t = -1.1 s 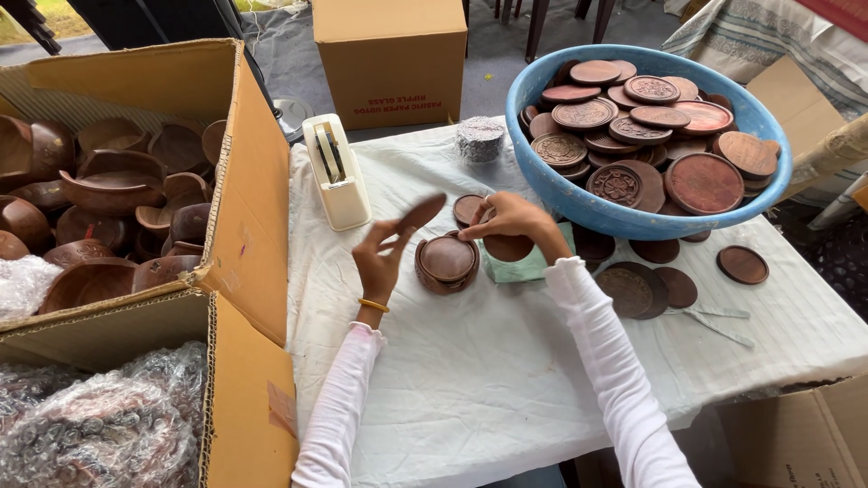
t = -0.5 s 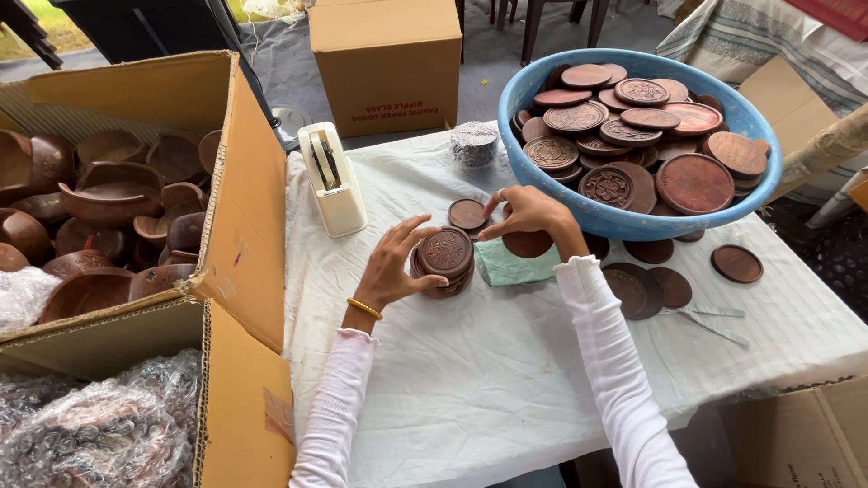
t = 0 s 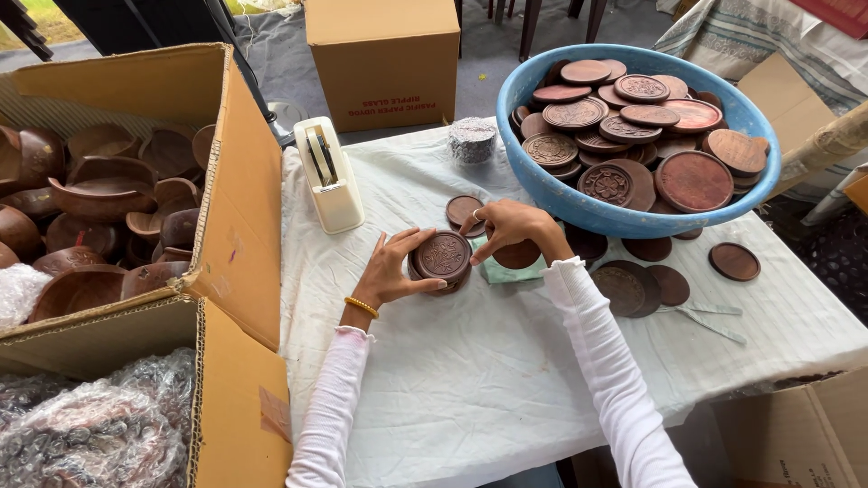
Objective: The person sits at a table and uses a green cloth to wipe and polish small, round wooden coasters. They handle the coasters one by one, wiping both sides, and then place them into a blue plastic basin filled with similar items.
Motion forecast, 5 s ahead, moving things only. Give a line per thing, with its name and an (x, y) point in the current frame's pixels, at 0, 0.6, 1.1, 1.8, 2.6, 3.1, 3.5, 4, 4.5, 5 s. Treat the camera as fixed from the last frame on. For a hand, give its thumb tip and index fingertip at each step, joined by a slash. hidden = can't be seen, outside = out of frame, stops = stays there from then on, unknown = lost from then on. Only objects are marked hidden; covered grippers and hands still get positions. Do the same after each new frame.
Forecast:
carved wooden coaster with plain back: (442, 255) (439, 257) (439, 256) (438, 255) (449, 246) (362, 238) (360, 239) (363, 232) stops
plain brown wooden coaster: (517, 251) (508, 252) (508, 251) (568, 158) stops
dark coaster with carved border: (617, 289) (617, 289) (617, 289) (617, 289) (617, 289) (617, 289) (617, 289) (594, 283) (451, 244) (441, 253)
left hand: (443, 289)/(433, 231) (445, 293)/(429, 229) (448, 280)/(430, 228) (446, 288)/(433, 226) (444, 261)/(435, 242) (337, 236)/(344, 231) (337, 238)/(344, 233) (338, 232)/(346, 228) (343, 226)/(353, 226) (345, 227)/(355, 227)
right hand: (477, 266)/(465, 233) (468, 266)/(465, 234) (468, 265)/(462, 232) (597, 130)/(639, 100) (471, 213)/(468, 180) (808, 115)/(809, 100) (729, 219)/(720, 211) (582, 310)/(599, 253) (457, 277)/(435, 210) (455, 284)/(440, 241)

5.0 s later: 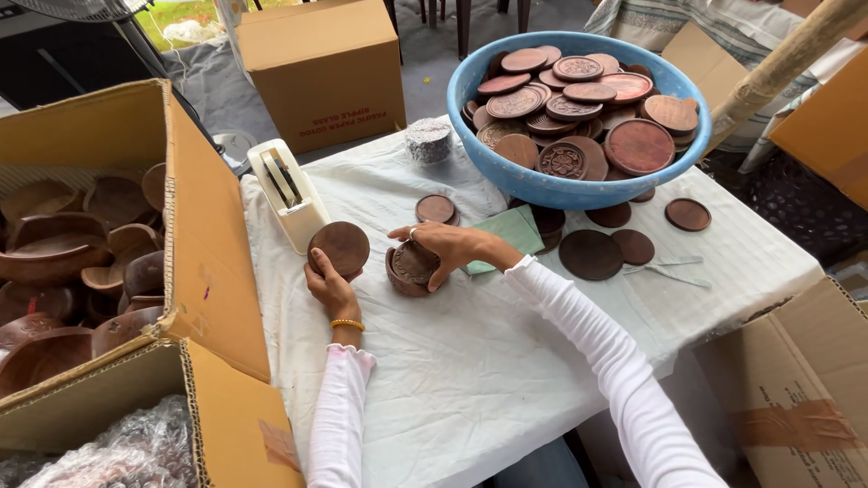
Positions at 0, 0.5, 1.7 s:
green cloth: (507, 233) (487, 243) (476, 257)
right hand: (433, 289)/(411, 249) (502, 209)/(504, 204) (584, 232)/(608, 225)

